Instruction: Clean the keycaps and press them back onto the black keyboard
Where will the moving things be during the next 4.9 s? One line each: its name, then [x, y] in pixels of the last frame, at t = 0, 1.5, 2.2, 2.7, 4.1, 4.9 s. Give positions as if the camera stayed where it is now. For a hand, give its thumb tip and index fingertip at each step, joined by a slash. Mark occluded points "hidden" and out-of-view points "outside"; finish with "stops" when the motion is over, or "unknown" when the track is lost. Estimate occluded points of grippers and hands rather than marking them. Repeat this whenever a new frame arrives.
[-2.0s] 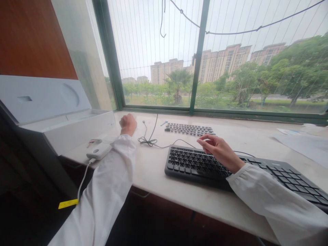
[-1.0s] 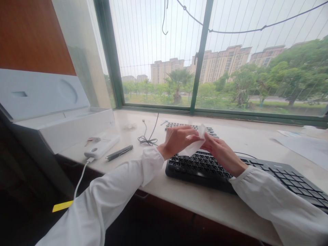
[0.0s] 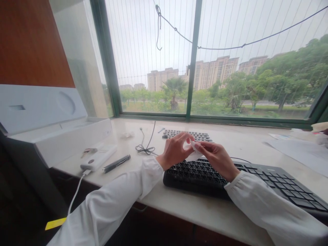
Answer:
white cleaning wipe: [193, 151] [199, 162] [203, 173] [210, 156] [201, 173] [201, 172]
left hand: [197, 145]/[193, 141] [198, 157]/[190, 169] [201, 169]/[190, 176] [201, 159]/[199, 175] [198, 169]/[188, 175] [197, 167]/[186, 174]
right hand: [196, 146]/[190, 145] [199, 147]/[193, 157] [198, 151]/[190, 160] [209, 137]/[205, 141] [196, 162]/[188, 162] [194, 164]/[185, 158]

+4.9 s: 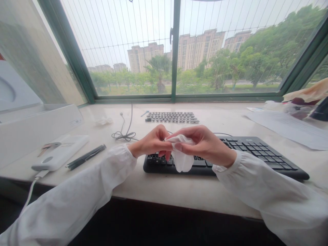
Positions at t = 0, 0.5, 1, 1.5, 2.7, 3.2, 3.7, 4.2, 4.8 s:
white cleaning wipe: [182, 154] [184, 155] [182, 151] [183, 153] [185, 154] [185, 151] [185, 150] [186, 151] [184, 146]
left hand: [177, 149]/[167, 158] [178, 149]/[169, 158] [179, 147]/[171, 157] [180, 147]/[171, 157] [181, 150]/[173, 157] [181, 150]/[173, 158] [179, 146]/[171, 154] [181, 148]/[175, 154] [180, 139]/[173, 149]
right hand: [174, 146]/[164, 141] [176, 142]/[165, 139] [175, 145]/[166, 140] [178, 140]/[166, 138] [176, 143]/[167, 138] [182, 130]/[166, 137] [178, 139]/[168, 134] [179, 135]/[168, 131] [180, 133]/[171, 130]

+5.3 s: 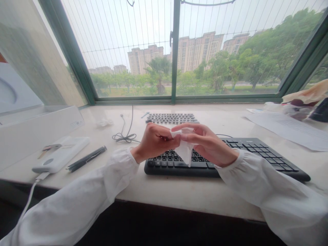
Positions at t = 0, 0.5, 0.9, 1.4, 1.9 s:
left hand: [181, 139]/[169, 149] [182, 139]/[168, 149] [183, 140]/[169, 150] [183, 141]/[176, 157] [184, 135]/[182, 137]
right hand: [180, 137]/[172, 131] [181, 137]/[172, 132] [181, 138]/[171, 132] [186, 130]/[171, 132] [182, 128]/[176, 126]

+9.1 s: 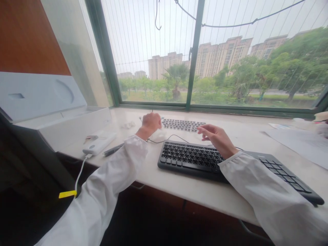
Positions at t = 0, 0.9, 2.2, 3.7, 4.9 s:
white cleaning wipe: [158, 135] hidden hidden [185, 127] [188, 131]
wide black keycap: hidden [163, 125] [185, 136] [188, 133] [194, 132]
left hand: [161, 128]/[159, 125] [161, 127]/[161, 126] [160, 126]/[159, 125] [190, 127]/[188, 126] [190, 135]/[191, 127]
right hand: [197, 127]/[197, 130] [196, 131]/[195, 133] [188, 139]/[188, 135] [191, 137]/[190, 133] [190, 137]/[194, 134]

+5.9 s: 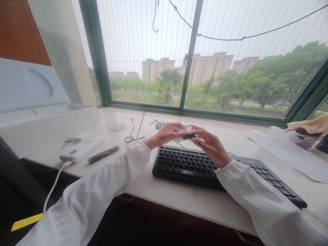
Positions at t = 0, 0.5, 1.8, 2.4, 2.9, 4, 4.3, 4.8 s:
white cleaning wipe: [184, 133] [189, 137] [190, 138] [194, 142] [190, 141] [197, 138] [200, 135] [211, 130]
left hand: [190, 133]/[186, 133] [189, 129]/[190, 131] [192, 138]/[192, 134] [192, 141]/[189, 137] [190, 134]/[188, 129] [191, 137]/[188, 133] [193, 138]/[190, 133] [190, 136]/[186, 132]
right hand: [191, 140]/[189, 135] [193, 135]/[189, 134] [194, 136]/[190, 132] [192, 137]/[192, 138] [194, 135]/[188, 133] [195, 135]/[194, 137] [201, 129]/[195, 130] [212, 124]/[209, 128]

